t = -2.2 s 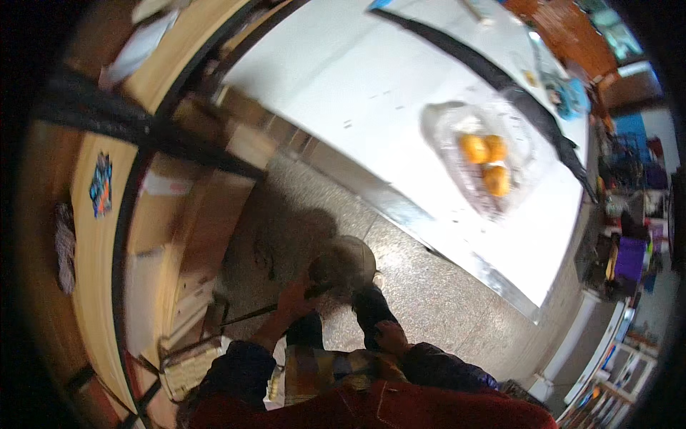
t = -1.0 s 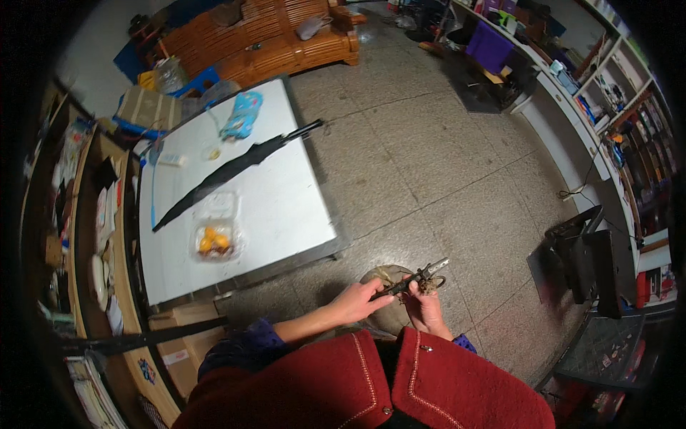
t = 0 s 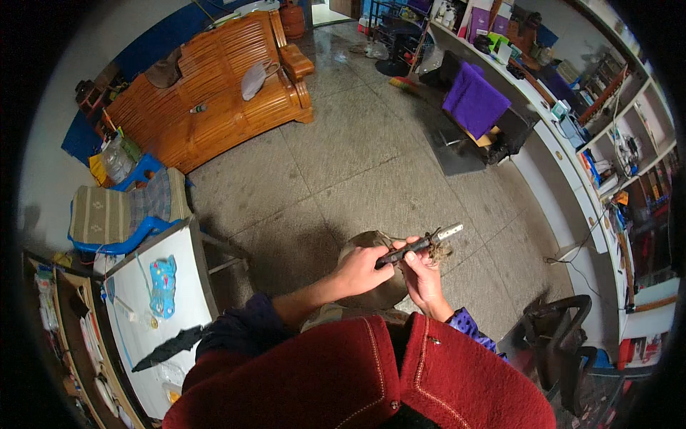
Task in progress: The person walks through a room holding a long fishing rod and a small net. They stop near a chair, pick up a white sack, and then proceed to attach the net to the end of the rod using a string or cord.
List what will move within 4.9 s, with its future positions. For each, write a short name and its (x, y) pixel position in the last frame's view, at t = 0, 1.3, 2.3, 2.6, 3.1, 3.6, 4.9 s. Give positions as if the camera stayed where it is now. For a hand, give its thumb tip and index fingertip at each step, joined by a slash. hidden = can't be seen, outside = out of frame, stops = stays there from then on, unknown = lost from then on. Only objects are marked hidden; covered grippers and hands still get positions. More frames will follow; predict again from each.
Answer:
black rod scale with hanging round pan and weight: (399, 253) (374, 32) (350, 1) outside outside outside outside
left hand: (391, 267)/(384, 260) (370, 31)/(371, 36) outside/(349, 2) outside outside outside outside
right hand: (409, 255)/(410, 239) (371, 42)/(370, 40) (350, 5)/(351, 4) outside outside outside outside

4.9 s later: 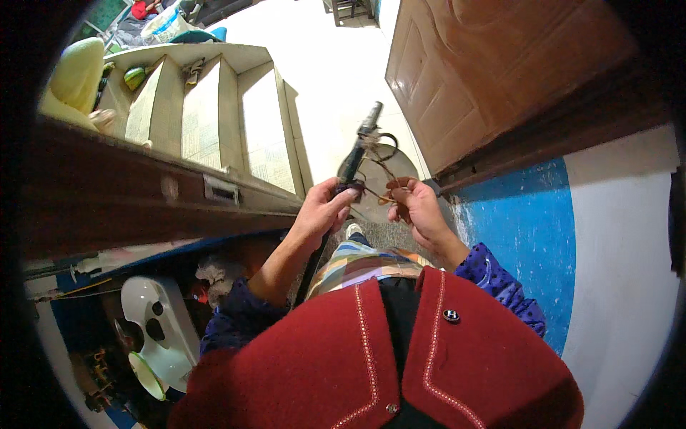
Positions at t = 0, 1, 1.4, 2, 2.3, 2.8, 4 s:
black rod scale with hanging round pan and weight: (346, 174) (379, 15) outside outside outside outside outside
left hand: (351, 192)/(353, 196) (381, 15)/(380, 25) outside outside outside outside outside
right hand: (393, 188)/(390, 186) (387, 33)/(383, 25) (375, 3)/(372, 1) outside outside outside outside

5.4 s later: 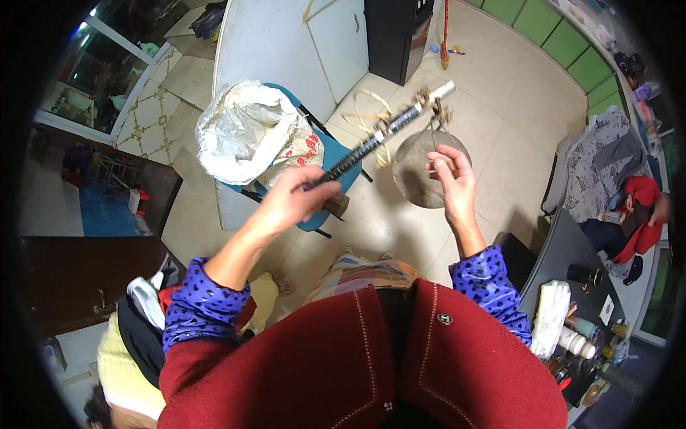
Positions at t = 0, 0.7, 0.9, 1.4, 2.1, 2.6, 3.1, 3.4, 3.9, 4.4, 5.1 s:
black rod scale with hanging round pan and weight: (352, 159) (65, 130) (52, 172) (80, 230) (139, 247) (149, 260) (148, 254) (136, 233) (123, 197) (216, 109) (287, 77)
white woven sack of grain: (257, 139) (262, 155) (256, 140) (265, 136) (242, 133) (270, 151) (274, 145) (289, 130) (383, 147) (437, 169) (408, 143)
left hand: (335, 186)/(326, 199) (68, 138)/(73, 142) (58, 184)/(66, 183) (86, 238)/(91, 242) (147, 253)/(149, 258) (157, 265)/(159, 271) (156, 259)/(157, 265) (144, 244)/(143, 251) (134, 213)/(136, 218) (221, 124)/(218, 127) (293, 86)/(290, 87)
right hand: (442, 157)/(440, 148) (304, 152)/(306, 160) (287, 126)/(291, 137) (295, 126)/(300, 127) (207, 104)/(229, 113) (287, 133)/(289, 130) (287, 118)/(284, 120) (314, 108)/(307, 113) (411, 146)/(402, 141) (451, 163)/(448, 162) (415, 149)/(418, 150)

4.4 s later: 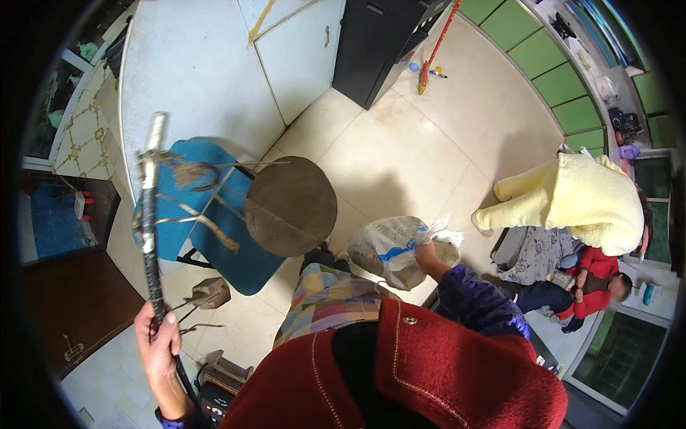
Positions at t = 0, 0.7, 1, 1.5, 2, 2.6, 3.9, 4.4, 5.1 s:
black rod scale with hanging round pan and weight: (153, 281) (234, 168) (246, 157) (256, 148) (281, 160) (393, 212) (389, 208) (385, 211) (382, 198)
white woven sack of grain: (399, 250) (370, 198) (363, 182) (368, 173) (374, 141) (374, 141) (374, 141) (372, 144) (378, 145)
left hand: (171, 312)/(167, 313) (243, 191)/(238, 194) (253, 175)/(248, 179) (258, 169)/(250, 175) (283, 186)/(274, 192) (379, 225)/(367, 223) (379, 212)/(378, 211) (378, 166)/(375, 161) (377, 171)/(374, 178)
right hand: (414, 248)/(411, 243) (377, 207)/(380, 207) (371, 183)/(371, 180) (374, 181)/(377, 178) (337, 119)/(336, 103) (421, 203)/(417, 192) (392, 182)/(386, 178) (386, 182)/(381, 180) (386, 171)/(380, 170)

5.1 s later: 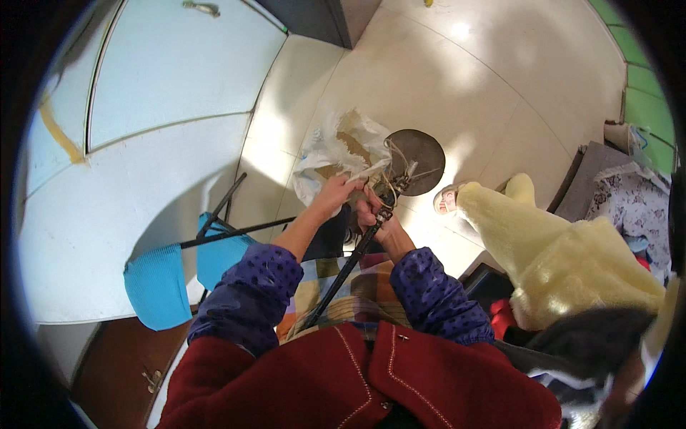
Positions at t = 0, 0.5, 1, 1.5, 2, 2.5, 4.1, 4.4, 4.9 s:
left hand: (359, 182)/(358, 190) (373, 178)/(374, 166) (383, 195)/(391, 191) (383, 172)/(371, 162) (357, 170)/(355, 170) (352, 170)/(351, 170) (350, 206)/(358, 202) (348, 210)/(356, 207) (322, 160)/(326, 142)
right hand: (370, 187)/(361, 188) (386, 188)/(374, 187) (393, 195)/(384, 197) (385, 196)/(375, 191) (374, 201)/(363, 196) (369, 195)/(360, 193) (365, 203)/(357, 204) (373, 199)/(361, 206) (370, 191)/(357, 198)

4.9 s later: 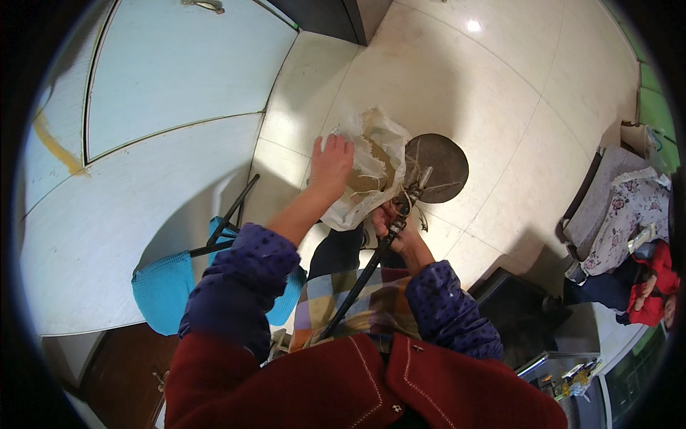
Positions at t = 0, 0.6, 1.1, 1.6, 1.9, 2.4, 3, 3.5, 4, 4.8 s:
black rod scale with hanging round pan and weight: (381, 250) (366, 241) (353, 235) (352, 232) (354, 225) (355, 233) (365, 211) (369, 211) (367, 214) (354, 229)
white woven sack of grain: (364, 166) (351, 165) (345, 159) (343, 153) (342, 151) (340, 154) (335, 158) (341, 162) (336, 167) (333, 167)
left hand: (341, 165)/(344, 146) (325, 156)/(327, 156) (332, 162)/(337, 160) (343, 170)/(340, 166) (352, 180)/(346, 170) (368, 207)/(353, 171) (372, 212)/(352, 178) (379, 213)/(373, 205) (373, 210)/(365, 209) (360, 236)/(352, 233)
right hand: (392, 199)/(379, 206) (370, 184)/(360, 193) (348, 182)/(342, 191) (348, 180)/(339, 191) (359, 177)/(350, 182) (369, 187)/(360, 180) (367, 155)/(367, 158) (368, 162)/(365, 164) (365, 162)/(364, 165) (396, 166)/(401, 163)

